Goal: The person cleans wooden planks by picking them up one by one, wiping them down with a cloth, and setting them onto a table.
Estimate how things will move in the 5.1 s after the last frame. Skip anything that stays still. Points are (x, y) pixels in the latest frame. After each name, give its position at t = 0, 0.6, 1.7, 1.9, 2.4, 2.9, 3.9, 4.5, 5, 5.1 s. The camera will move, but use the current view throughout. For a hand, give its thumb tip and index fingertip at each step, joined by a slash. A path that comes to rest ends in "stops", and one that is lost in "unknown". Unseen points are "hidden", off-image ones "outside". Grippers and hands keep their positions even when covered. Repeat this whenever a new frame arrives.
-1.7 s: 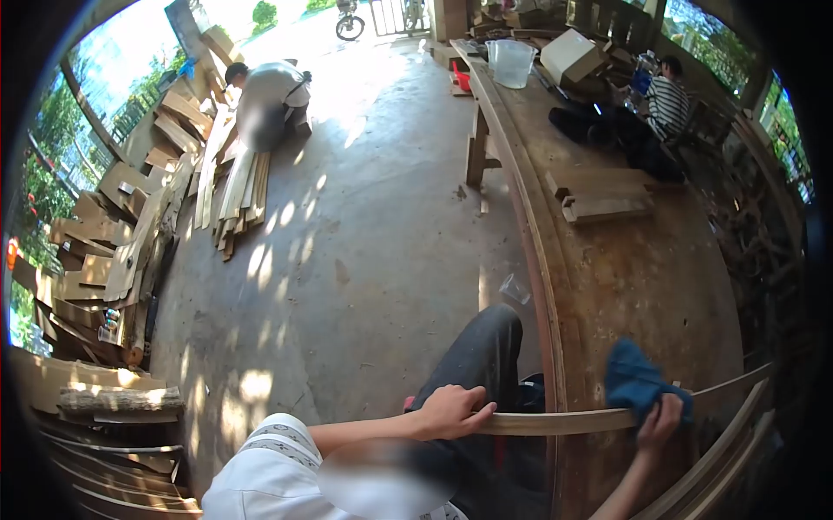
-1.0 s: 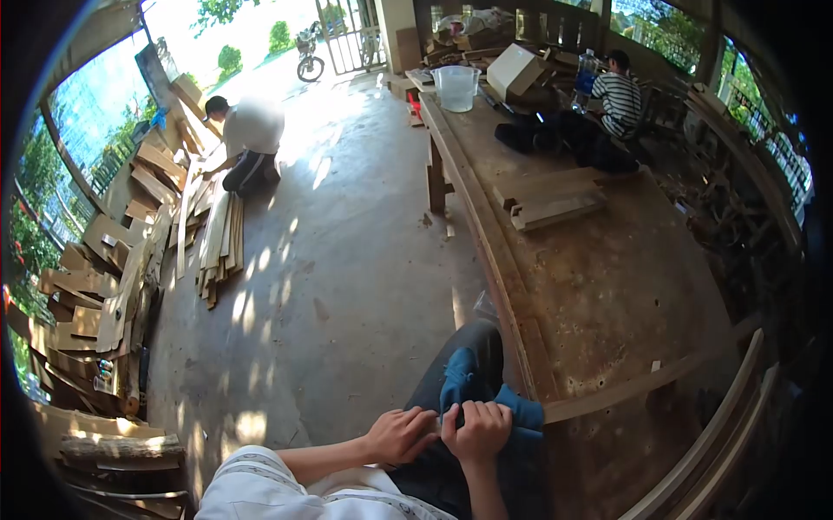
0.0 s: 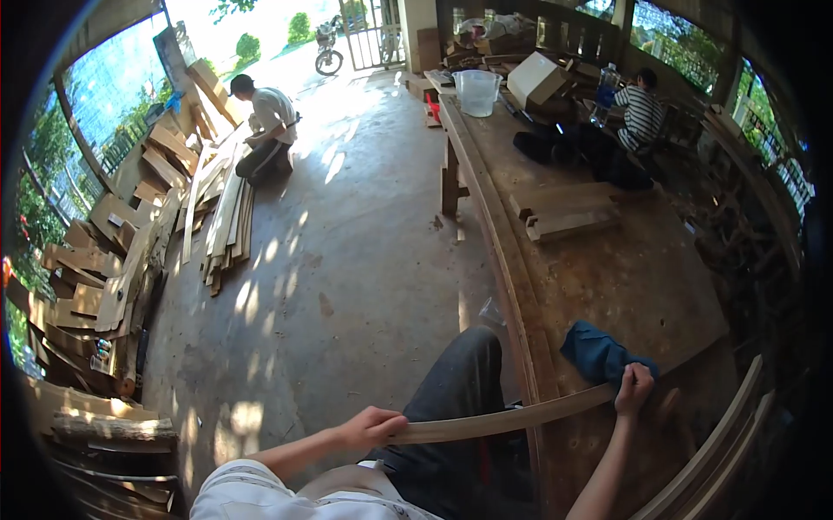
long wooden plank: (553, 409) (531, 413) (542, 411) (543, 410) (541, 410) (543, 410) (546, 410) stops
blue cloth: (604, 356) (581, 366) stops
left hand: (405, 419)/(401, 433) outside/(481, 519) (467, 512)/(472, 487) (467, 512)/(471, 488) outside outside outside outside/(496, 517) (446, 426)/(450, 404) (439, 424)/(443, 403)
right hand: (625, 367)/(624, 378) (583, 381)/(584, 390) stops

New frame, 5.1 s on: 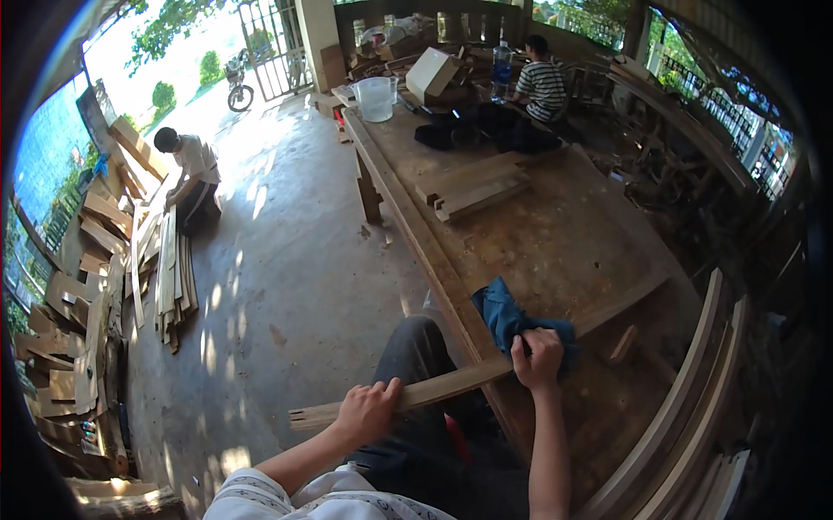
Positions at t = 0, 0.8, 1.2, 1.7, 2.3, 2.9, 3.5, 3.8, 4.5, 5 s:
long wooden plank: (495, 368) (469, 356) (485, 351) (480, 354) (506, 346) (509, 351) (509, 356) (520, 352) (532, 349) (520, 351)
blue cloth: (517, 325) (501, 320) (487, 332) (518, 317) (554, 300) (469, 327) (489, 328) (469, 345) (494, 331) (579, 311)
left hand: (393, 411)/(390, 390) (353, 385)/(344, 367) (366, 399)/(356, 383) (362, 384)/(349, 368) (375, 399)/(365, 385) (376, 397)/(364, 384) (376, 389)/(365, 373) (381, 401)/(371, 386) (377, 393)/(370, 375) (332, 404)/(329, 399)
right hand: (519, 335)/(525, 344) (480, 331)/(488, 342) (462, 339)/(477, 344) (499, 331)/(509, 342) (557, 303)/(566, 311) (448, 355)/(463, 360) (470, 349)/(482, 356) (454, 357)/(467, 361) (474, 352)/(487, 355) (555, 315)/(563, 324)

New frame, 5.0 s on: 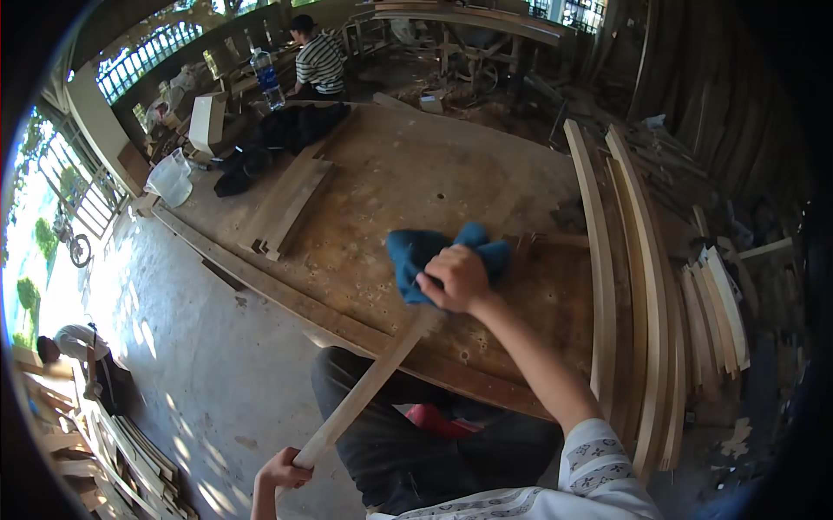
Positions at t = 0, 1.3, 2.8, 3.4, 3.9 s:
blue cloth: (440, 260) (429, 261) (373, 351) (355, 386) (375, 329)
left hand: (314, 478)/(310, 475) (300, 472)/(299, 455) (340, 480)/(321, 471) (351, 474)/(332, 466) (356, 488)/(348, 478)
right hand: (419, 280)/(434, 281) (409, 279)/(422, 285) (363, 373)/(380, 368) (344, 417)/(360, 408) (374, 338)/(391, 333)

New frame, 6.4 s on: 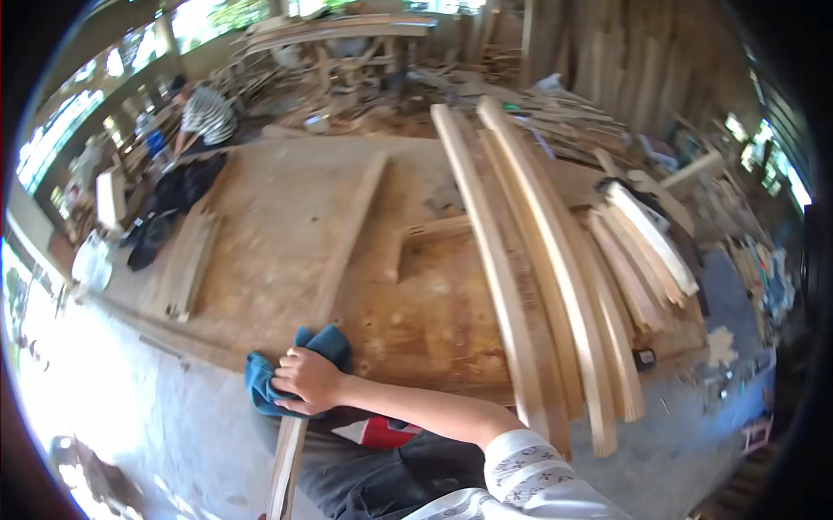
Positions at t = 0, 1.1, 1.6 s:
long wooden plank: hidden (305, 353) (281, 437)
blue cloth: hidden (316, 247) (294, 299)

